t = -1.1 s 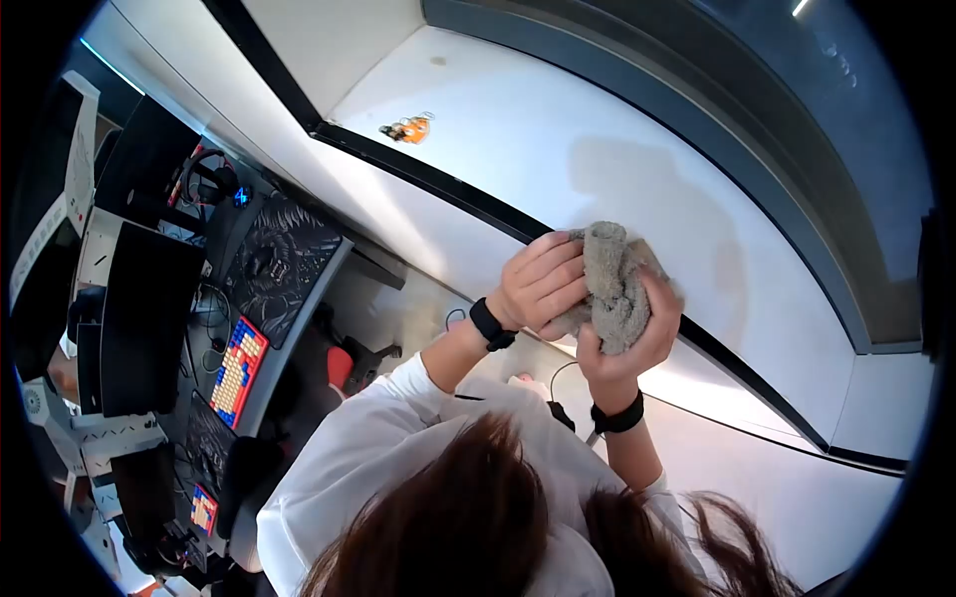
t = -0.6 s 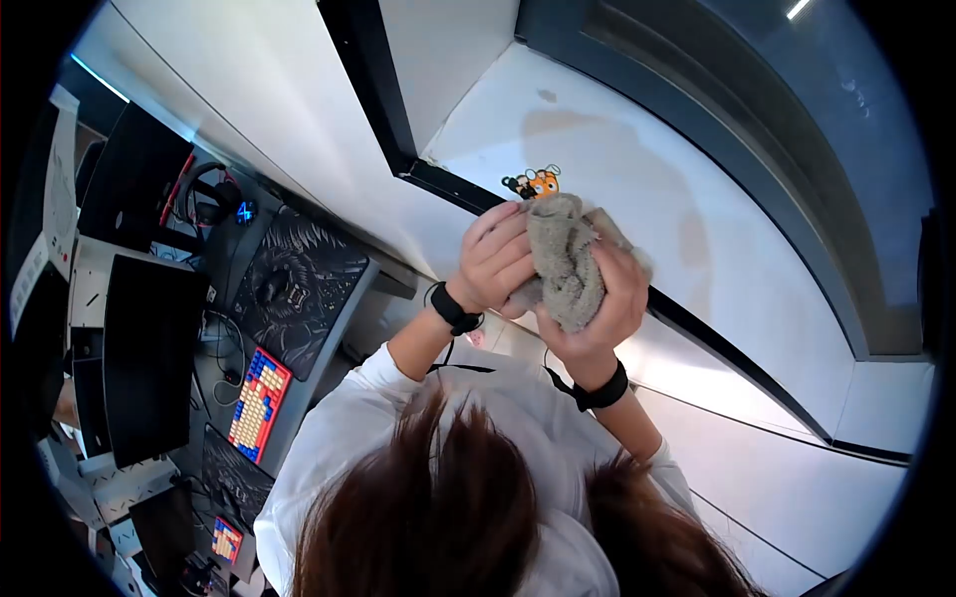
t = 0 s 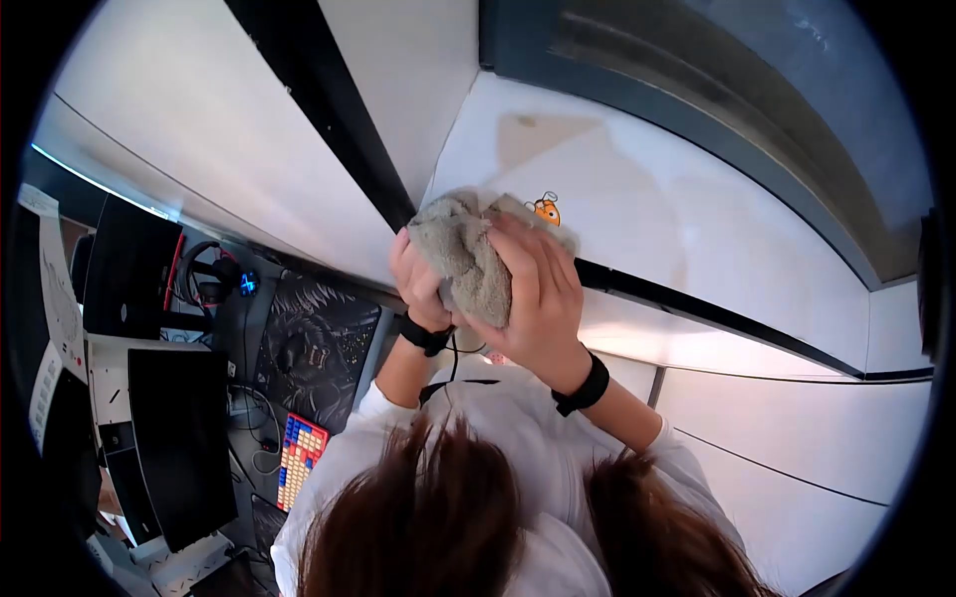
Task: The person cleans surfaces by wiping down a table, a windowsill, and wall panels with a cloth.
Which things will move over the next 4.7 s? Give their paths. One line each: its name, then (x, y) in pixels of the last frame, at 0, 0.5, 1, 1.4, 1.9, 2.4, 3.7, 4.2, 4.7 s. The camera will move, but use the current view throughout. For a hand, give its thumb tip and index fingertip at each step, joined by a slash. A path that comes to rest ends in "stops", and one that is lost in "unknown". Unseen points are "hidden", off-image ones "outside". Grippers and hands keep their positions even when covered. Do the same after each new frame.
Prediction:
gray cleaning cloth: (468, 258) (473, 256) (473, 257) (557, 275) (716, 315) (489, 243) (308, 181) (311, 174) (397, 254)
left hand: (477, 267)/(456, 244) (471, 262)/(456, 240) (483, 274)/(449, 256) (548, 313)/(533, 270) (667, 343)/(697, 317) (447, 273)/(464, 244) (349, 206)/(296, 166) (344, 187)/(290, 147) (452, 259)/(430, 213)
right hand: (466, 294)/(495, 228) (459, 299)/(503, 237) (467, 304)/(509, 237) (546, 315)/(595, 258) (704, 345)/(737, 306) (484, 294)/(528, 223) (332, 223)/(308, 108) (334, 217)/(377, 92) (412, 295)/(436, 206)

